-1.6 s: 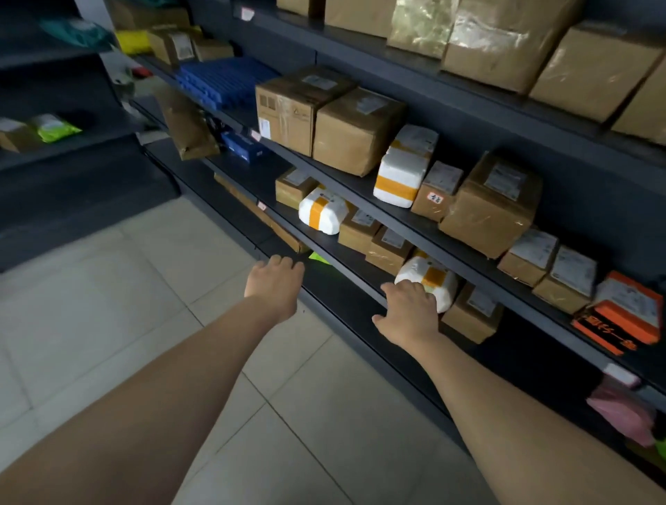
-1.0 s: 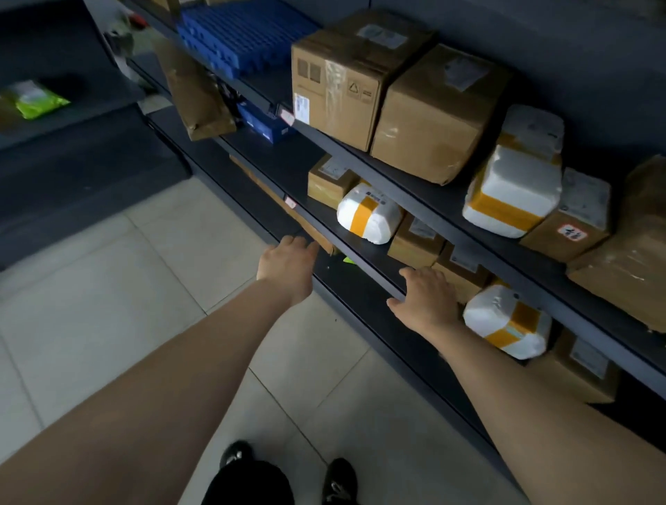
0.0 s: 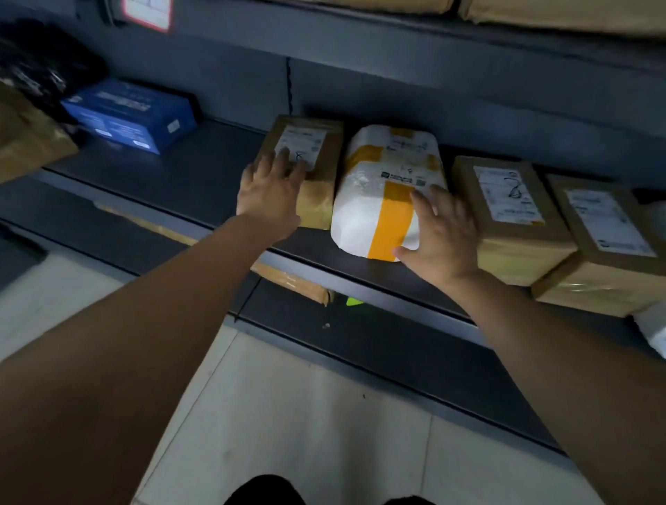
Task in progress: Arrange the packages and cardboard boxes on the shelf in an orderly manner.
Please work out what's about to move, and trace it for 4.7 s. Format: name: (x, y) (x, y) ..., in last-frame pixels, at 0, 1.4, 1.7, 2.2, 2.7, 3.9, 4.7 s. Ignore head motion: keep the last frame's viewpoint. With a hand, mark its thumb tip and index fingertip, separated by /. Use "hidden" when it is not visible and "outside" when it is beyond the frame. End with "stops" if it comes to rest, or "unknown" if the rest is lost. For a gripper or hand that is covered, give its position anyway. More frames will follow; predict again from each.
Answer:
small cardboard box with yellowish tape: (302, 169) (276, 185) (284, 184) (295, 188) stops
white foam package with orange stripe: (387, 193) (372, 202) (376, 198) (361, 176) stops
small cardboard box with scribbled label: (510, 217) (510, 217) (510, 217) (502, 232) (494, 233) (486, 242) (486, 242)
small cardboard box with white label: (604, 243) (604, 243) (604, 243) (609, 248) (577, 247) (587, 275) (603, 276)
white foam package with crossed orange tape: (653, 312) (653, 312) (653, 312) (653, 312) (653, 312) outside outside
left hand: (294, 216)/(302, 158) (263, 213)/(280, 169) (267, 209)/(284, 167) (486, 236)/(510, 192) (482, 255)/(516, 220) (609, 302)/(629, 245) outside
right hand: (394, 245)/(414, 190) (363, 245)/(385, 204) (366, 241)/(387, 201) (546, 256)/(581, 216) (564, 280)/(593, 237) outside outside

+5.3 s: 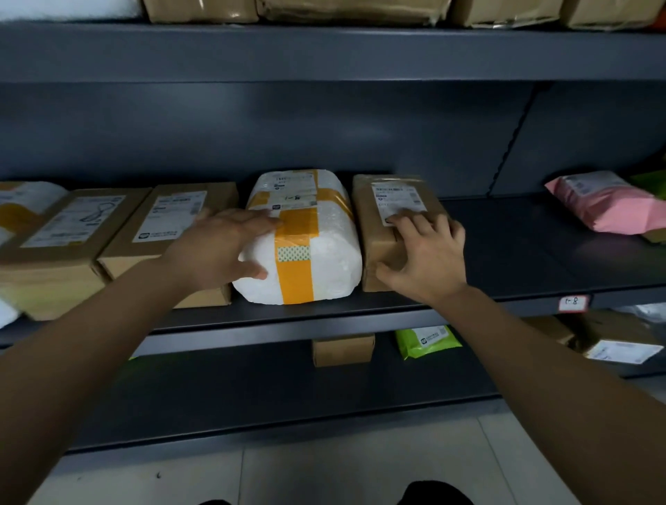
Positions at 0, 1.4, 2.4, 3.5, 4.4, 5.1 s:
white foam package with crossed orange tape: (300, 236) (289, 271) stops
small brown labeled cardboard box: (398, 227) (404, 258) stops
left hand: (265, 272)/(280, 212) outside unknown
right hand: (377, 264)/(393, 226) (176, 276)/(194, 210) unknown

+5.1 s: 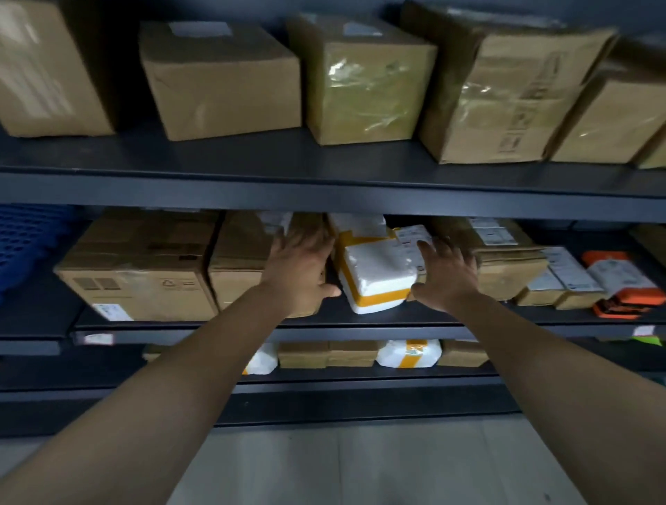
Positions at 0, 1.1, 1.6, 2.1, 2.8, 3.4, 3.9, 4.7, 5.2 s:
long white foam box with orange bands: (371, 263) (352, 263) (355, 263) (349, 257) stops
narrow cardboard box with red sticker: (416, 250) (395, 274) (402, 274) (397, 271) stops
worn taped cardboard box: (497, 256) (497, 256) (497, 256) (495, 260) (457, 256) (470, 258) (463, 257) stops
small flat cardboard box with gray label: (541, 285) (541, 285) (541, 285) (537, 274) (505, 274) (515, 274) (515, 274) (524, 276) (533, 278)
orange box: (621, 283) (621, 283) (621, 283) (621, 283) (621, 283) (621, 283) (618, 279) (602, 275) (607, 278)
left hand: (340, 287)/(335, 228) (351, 283)/(359, 247) (383, 288)/(363, 262) (507, 274)/(498, 229) (464, 288)/(466, 245) (521, 276)/(506, 235) (578, 300)/(569, 265) (547, 299)/(544, 270) (549, 303)/(548, 273)
right hand: (412, 285)/(419, 237) (412, 296)/(402, 279) (432, 289)/(428, 269) (559, 286)/(556, 254) (532, 292)/(511, 276) (561, 294)/(555, 260) (627, 308)/(619, 269) (604, 298)/(595, 266) (605, 302)/(596, 275)

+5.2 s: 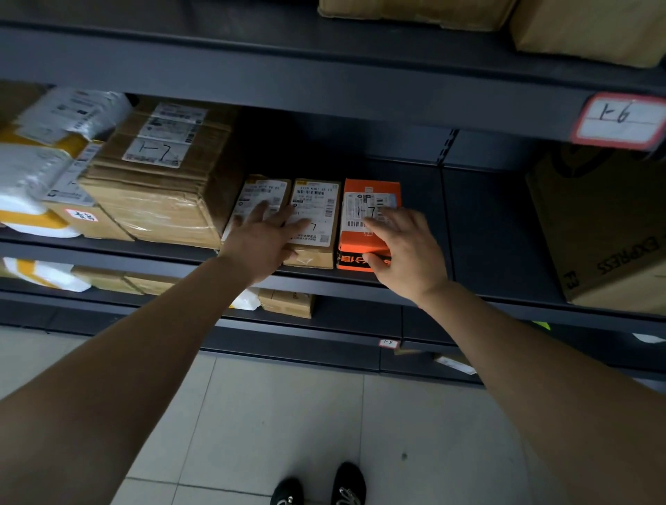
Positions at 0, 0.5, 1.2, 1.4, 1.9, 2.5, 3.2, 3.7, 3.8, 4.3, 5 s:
small flat cardboard box with gray label: (257, 211) (257, 212) (249, 223) stops
left hand: (293, 249)/(308, 211) (276, 256)/(297, 207) (255, 257)/(266, 209) (232, 279)/(240, 231) (62, 400)/(69, 354) outside outside outside outside outside outside
right hand: (368, 257)/(369, 220) (366, 258)/(367, 220) (363, 262)/(367, 219) (344, 276)/(349, 232) (216, 373)/(220, 326) outside outside outside outside outside outside

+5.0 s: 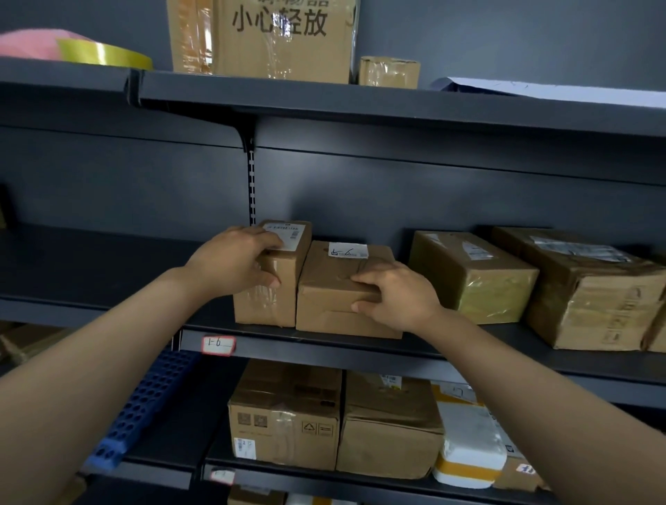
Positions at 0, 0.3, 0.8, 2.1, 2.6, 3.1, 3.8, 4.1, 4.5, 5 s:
low wide cardboard box with small label: (347, 288) (346, 288) (367, 292) stops
cardboard box with shiny yellow tape: (472, 275) (472, 275) (468, 279) (457, 296) (447, 292) (450, 292) (470, 298) (493, 302) stops
large crumpled taped cardboard box: (583, 286) (583, 286) (583, 286) (567, 301) (553, 298) (549, 296) (553, 298) stops
left hand: (278, 282)/(282, 244) (284, 284)/(283, 240) (419, 271)/(411, 237) (458, 311)/(467, 268) (442, 305)/(452, 262) (440, 307)/(451, 263) (493, 296)/(477, 259) (612, 256)/(597, 227) outside outside
right hand: (349, 300)/(347, 269) (349, 302)/(348, 268) (473, 282)/(476, 239) (556, 326)/(546, 258) (539, 321)/(532, 255) (534, 319)/(529, 253) (559, 310)/(571, 242) outside outside outside

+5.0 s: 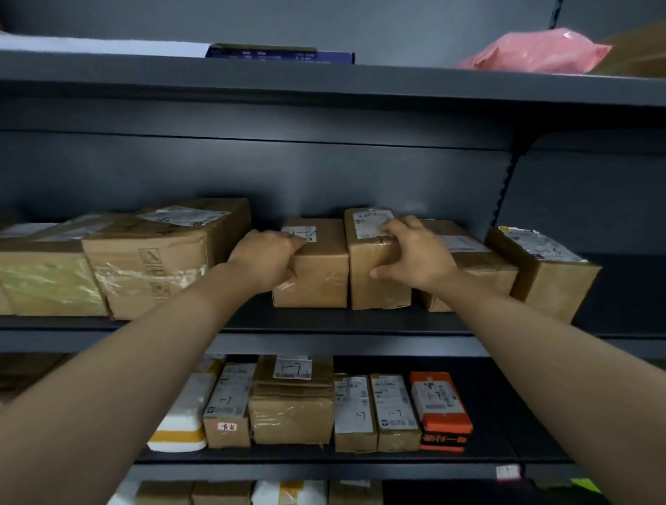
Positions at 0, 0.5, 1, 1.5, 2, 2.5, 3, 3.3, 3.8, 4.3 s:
short cardboard box with folded label: (311, 262) (277, 267) (267, 269) (262, 269) (290, 272) stops
tall cardboard box with long label: (377, 258) (347, 263) (340, 265) (340, 265) (340, 259) stops
low taped cardboard box with crosswise label: (470, 262) (470, 262) (470, 262) (470, 262) (470, 262) (474, 263) (453, 271) (439, 271) (428, 273) (425, 273)
narrow cardboard box with yellow-cornered label: (544, 273) (544, 273) (544, 273) (544, 273) (534, 277) (524, 269) (504, 272) (496, 274) (486, 275) (483, 276)
left hand: (292, 269)/(303, 246) (257, 276)/(270, 245) (248, 279)/(260, 250) (263, 262)/(262, 248) (365, 213)/(349, 205) (472, 289)/(459, 244) (439, 298)/(438, 252) (423, 297)/(424, 253) (412, 297)/(413, 261) (403, 297)/(403, 272)
right hand: (370, 273)/(380, 227) (339, 277)/(350, 230) (330, 276)/(342, 228) (341, 276)/(358, 217) (517, 277)/(530, 229) (544, 285)/(540, 236) (520, 288)/(516, 238) (512, 291)/(508, 240) (500, 293)/(498, 241) (493, 292)/(495, 240)

